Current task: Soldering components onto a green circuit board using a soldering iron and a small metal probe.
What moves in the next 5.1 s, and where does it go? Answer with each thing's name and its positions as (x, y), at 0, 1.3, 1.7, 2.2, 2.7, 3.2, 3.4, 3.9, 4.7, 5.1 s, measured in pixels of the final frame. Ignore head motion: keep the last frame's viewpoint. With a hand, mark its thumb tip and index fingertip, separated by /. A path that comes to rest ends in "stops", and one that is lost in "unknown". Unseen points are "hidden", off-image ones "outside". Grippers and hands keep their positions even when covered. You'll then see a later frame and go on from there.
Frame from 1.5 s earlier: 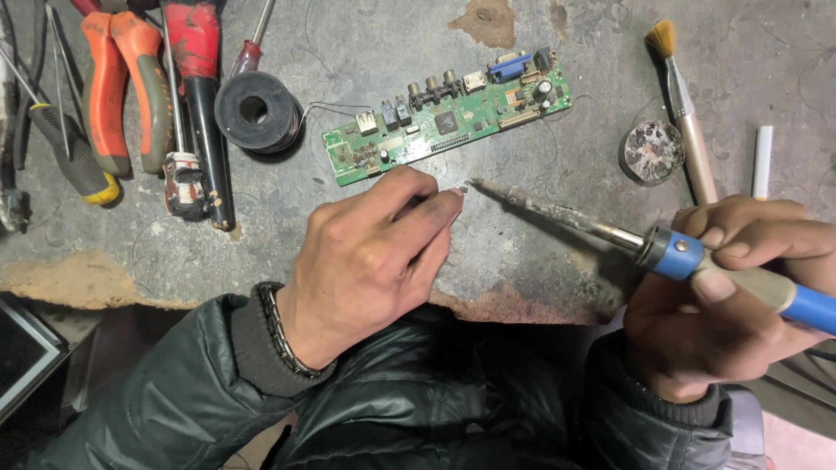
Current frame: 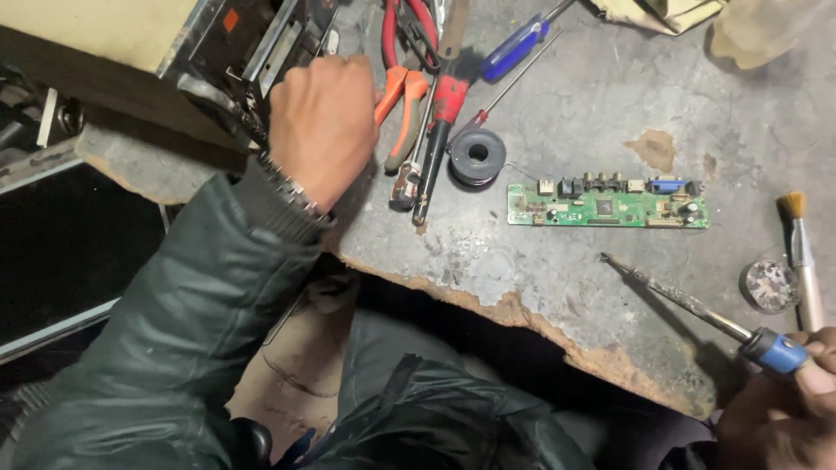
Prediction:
blue-handled soldering iron: (760, 345) (782, 370) (782, 372) (780, 375) (784, 360) (802, 362) (788, 365) (786, 360) stops
left hand: (339, 88)/(348, 102) (594, 238)/(594, 235) stops
right hand: (799, 352)/(808, 360) (833, 401)/outside outside (835, 415)/outside outside outside outside outside outside outside

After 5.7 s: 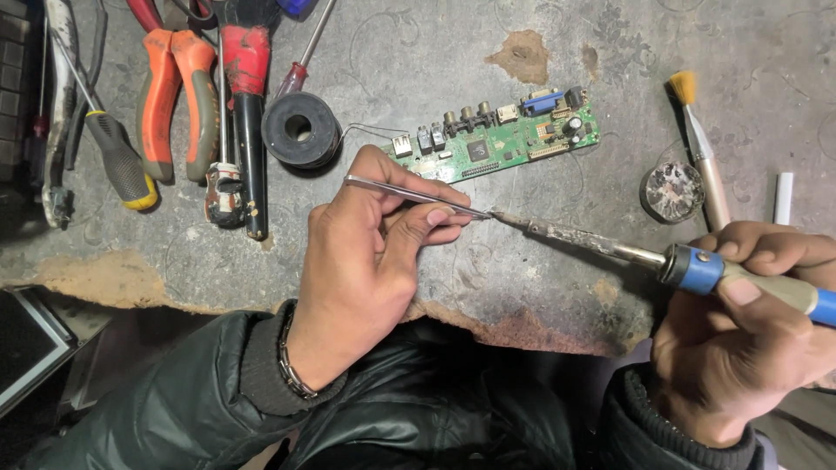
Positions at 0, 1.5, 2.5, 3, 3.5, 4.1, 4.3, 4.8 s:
right hand: (734, 290)/(767, 274) (724, 279)/(754, 271) (723, 282)/(754, 275) (735, 281)/(764, 275) (719, 281)/(753, 276) (725, 283)/(753, 279) (730, 280)/(760, 276) (727, 293)/(771, 295)

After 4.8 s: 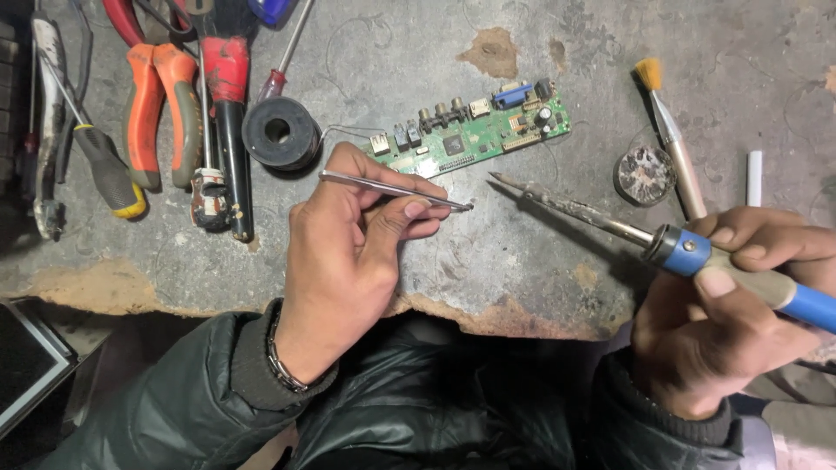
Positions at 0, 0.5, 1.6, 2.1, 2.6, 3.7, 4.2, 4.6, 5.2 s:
blue-handled soldering iron: (665, 245) (652, 254) (659, 244) (651, 250) (648, 254) (650, 249) (649, 253) (647, 250) (662, 251)
right hand: (701, 267)/(744, 267) (698, 271)/(737, 265) (704, 265)/(743, 258) (695, 271)/(736, 265) (694, 274)/(732, 263) (693, 258)/(726, 253) (697, 265)/(731, 258) (691, 259)/(724, 254) (701, 274)/(740, 269)

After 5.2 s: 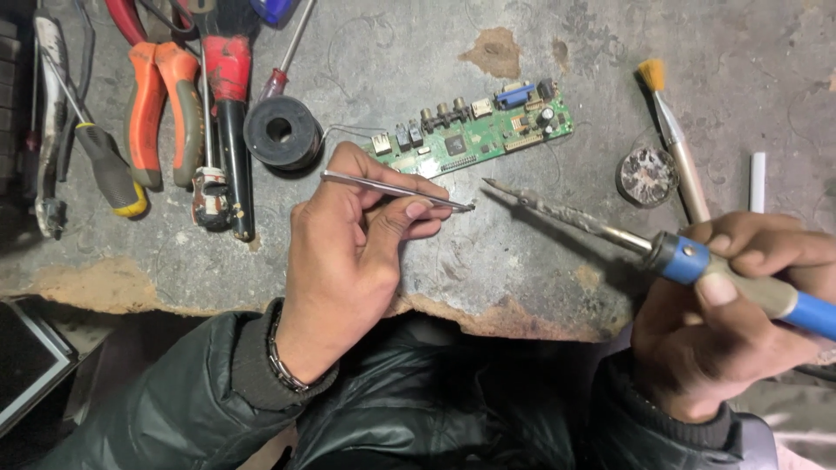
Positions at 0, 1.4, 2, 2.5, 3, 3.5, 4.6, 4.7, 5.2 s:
blue-handled soldering iron: (665, 252) (668, 247) (667, 248) (669, 248) (667, 248) (669, 249) (660, 256) (661, 256) (658, 235)
thin metal tweezers: hidden (409, 220) (383, 207) (420, 224) (420, 218) (414, 222) (409, 211) stops
left hand: (417, 197)/(410, 197) (419, 214)/(424, 215) (417, 210)/(406, 205) (444, 226)/(433, 226) (443, 220)/(438, 216) (443, 221)/(435, 223) (435, 211)/(424, 211) stops
right hand: (705, 276)/(744, 271) (719, 269)/(750, 261) (716, 274)/(751, 262) (721, 274)/(755, 264) (717, 271)/(753, 263) (717, 274)/(750, 265) (709, 273)/(747, 269) (707, 273)/(748, 269) (709, 252)/(736, 241)

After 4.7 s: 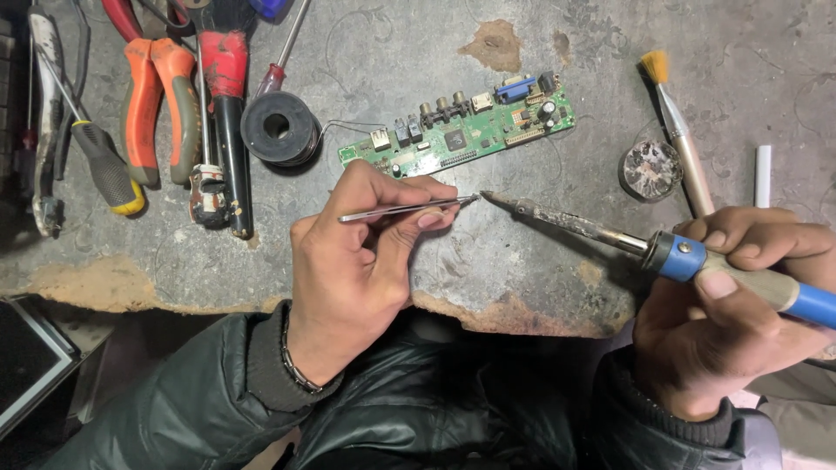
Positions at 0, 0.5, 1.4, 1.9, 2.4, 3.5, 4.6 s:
blue-handled soldering iron: (661, 252) (658, 230) (674, 216) (658, 221) (656, 221) (659, 227) (662, 240)
right hand: (707, 269)/(749, 265) (710, 248)/(737, 237) (737, 231)/(763, 224) (714, 233)/(742, 223) (712, 230)/(737, 219) (711, 238)/(739, 229) (725, 258)/(751, 246)

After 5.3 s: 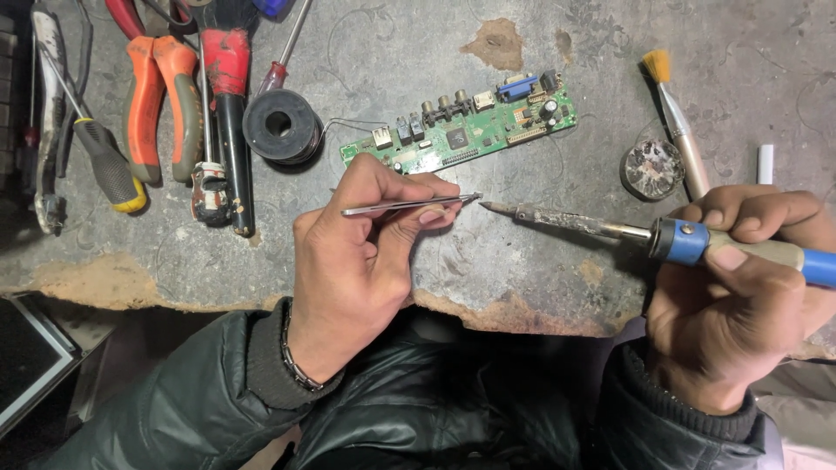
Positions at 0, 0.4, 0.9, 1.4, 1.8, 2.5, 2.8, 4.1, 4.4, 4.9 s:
blue-handled soldering iron: (662, 239) (659, 239) (657, 239) (655, 239) (656, 239) (658, 239) (657, 239) (660, 241) (663, 242) (682, 239)
right hand: (720, 257)/(750, 243) (716, 254)/(748, 241) (716, 257)/(747, 245) (711, 256)/(746, 247) (712, 257)/(744, 245) (713, 259)/(747, 248) (712, 259)/(747, 246) (716, 260)/(749, 249) (722, 263)/(753, 252) (750, 266)/(774, 249)

